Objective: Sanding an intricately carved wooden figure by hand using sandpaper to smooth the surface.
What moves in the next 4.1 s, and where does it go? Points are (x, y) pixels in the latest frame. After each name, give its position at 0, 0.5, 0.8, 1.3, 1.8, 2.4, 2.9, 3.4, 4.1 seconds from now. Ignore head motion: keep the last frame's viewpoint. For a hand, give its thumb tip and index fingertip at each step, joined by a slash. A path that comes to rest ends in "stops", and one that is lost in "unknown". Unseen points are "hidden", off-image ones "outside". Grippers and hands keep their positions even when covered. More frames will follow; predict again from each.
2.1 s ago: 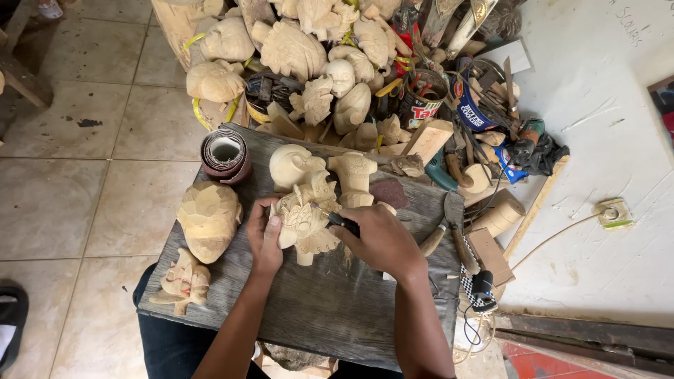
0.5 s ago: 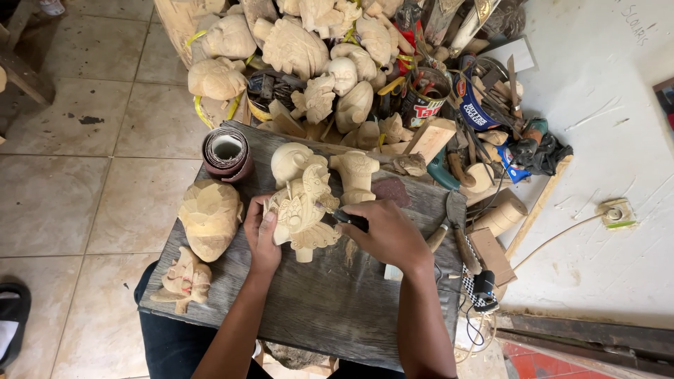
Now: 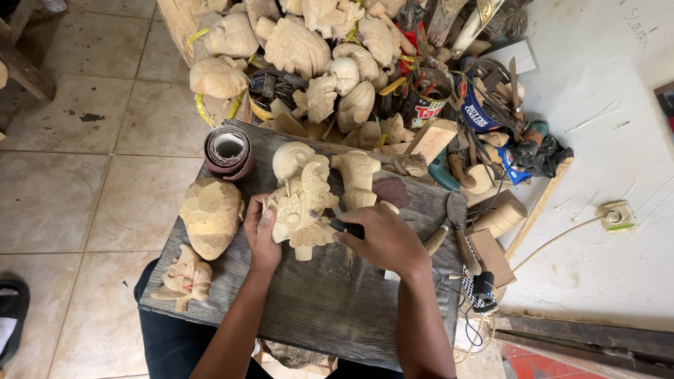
black rotary carving tool: (348, 227) (343, 235) (345, 226) (344, 220) (342, 227) (349, 199) (357, 200) (358, 192) (356, 203)
left hand: (270, 211)/(278, 200) (267, 210)/(277, 200) (272, 210)/(280, 199) (272, 211)/(279, 201) (268, 210)/(277, 198) (273, 211)/(282, 201) (284, 219)/(283, 200) (276, 211)/(279, 190) (277, 215)/(281, 194)
right hand: (336, 238)/(335, 223) (333, 245)/(329, 233) (335, 235)/(332, 227) (336, 230)/(331, 218) (328, 232)/(331, 232) (340, 199)/(343, 212) (347, 202)/(347, 193) (353, 199)/(346, 178) (349, 208)/(343, 192)

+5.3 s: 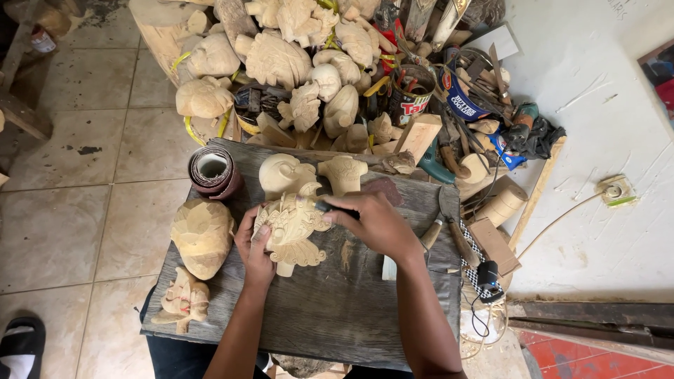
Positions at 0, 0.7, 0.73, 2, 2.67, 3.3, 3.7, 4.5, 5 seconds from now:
black rotary carving tool: (337, 210) (345, 207) (345, 207) (346, 211) (351, 211) stops
left hand: (265, 227)/(267, 208) (257, 228)/(265, 208) (257, 227)/(265, 208) (258, 228)/(265, 210) (260, 228)/(265, 209) (261, 228)/(265, 208) (261, 229)/(265, 209) (251, 228)/(260, 209) (254, 228)/(261, 210)
right hand: (329, 218)/(323, 200) (335, 214)/(330, 198) (335, 214)/(331, 198) (330, 218)/(325, 202) (336, 217)/(333, 201) (336, 219)/(330, 205) (337, 219)/(332, 204) (340, 217)/(338, 204) (345, 218)/(338, 198)

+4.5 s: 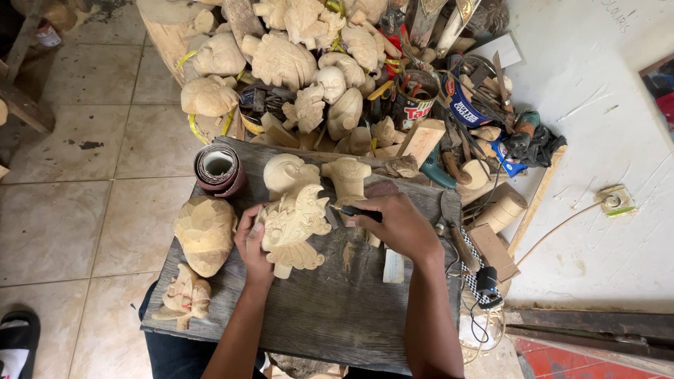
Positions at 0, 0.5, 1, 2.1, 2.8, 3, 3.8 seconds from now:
black rotary carving tool: (361, 213) (361, 210) (356, 215) (355, 218) (355, 214) (353, 217) (348, 211)

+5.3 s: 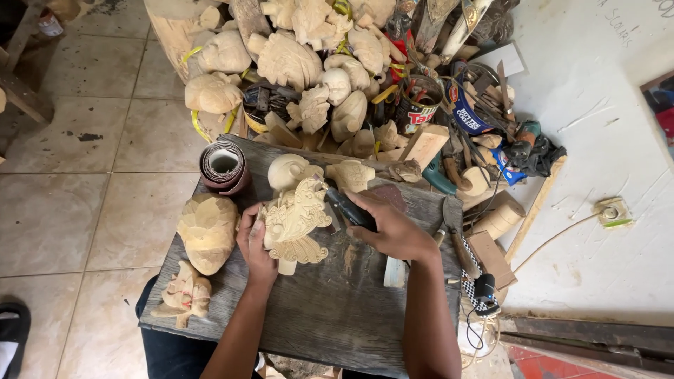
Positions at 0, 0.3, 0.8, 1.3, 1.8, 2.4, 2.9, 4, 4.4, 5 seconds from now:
black rotary carving tool: (353, 211) (359, 200) (355, 210) (364, 217) (362, 215) (363, 228) hidden (377, 256) stops
small folded sandpaper piece: (334, 221) (334, 221) (334, 221) (334, 221) (334, 221) (334, 221) (329, 233) (317, 226) stops
left hand: (255, 222)/(266, 206) (256, 223)/(265, 207) (260, 219)/(266, 206) (262, 220)/(269, 206) (263, 219)/(270, 205) (265, 219)/(270, 205) (264, 220)/(269, 206) (275, 217)/(271, 199) stops
right hand: (345, 229)/(341, 189) (364, 216)/(357, 180) (361, 238)/(356, 188) (370, 240)/(364, 193) (372, 236)/(351, 198) (362, 245)/(342, 222) (323, 231)/(336, 219) (316, 236)/(310, 222) (316, 236)/(310, 228) (332, 220)/(315, 223)

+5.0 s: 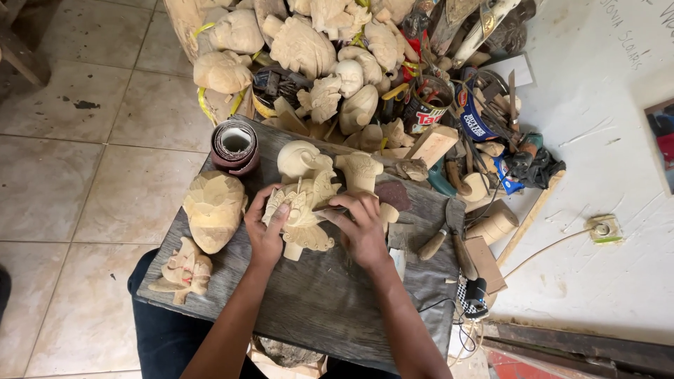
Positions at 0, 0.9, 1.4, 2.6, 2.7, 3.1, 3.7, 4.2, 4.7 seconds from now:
small folded sandpaper piece: (325, 214) (319, 230) (330, 213) (321, 226) (316, 228) (329, 215) (315, 230) (338, 199) (313, 230)
right hand: (341, 212)/(323, 213) (322, 227)/(309, 226) (343, 208)/(322, 208) (335, 217)/(321, 225) (321, 223)/(312, 228) (339, 207)/(327, 212) (326, 221)/(310, 229) (355, 192)/(337, 196) (327, 220)/(311, 227)

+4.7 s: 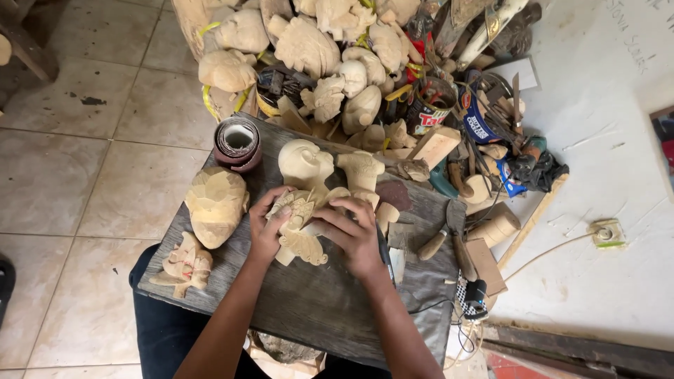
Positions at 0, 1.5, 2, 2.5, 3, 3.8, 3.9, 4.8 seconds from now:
small folded sandpaper piece: (313, 227) (317, 222) (327, 221) (323, 224) (338, 206) (311, 240) (322, 226) (329, 222)
right hand: (327, 218)/(310, 225) (325, 216)/(317, 217) (334, 213)/(320, 217) (332, 220)/(320, 222) (349, 202)/(335, 205) (308, 241)/(305, 237) (335, 222)/(322, 218) (345, 214)/(327, 216)

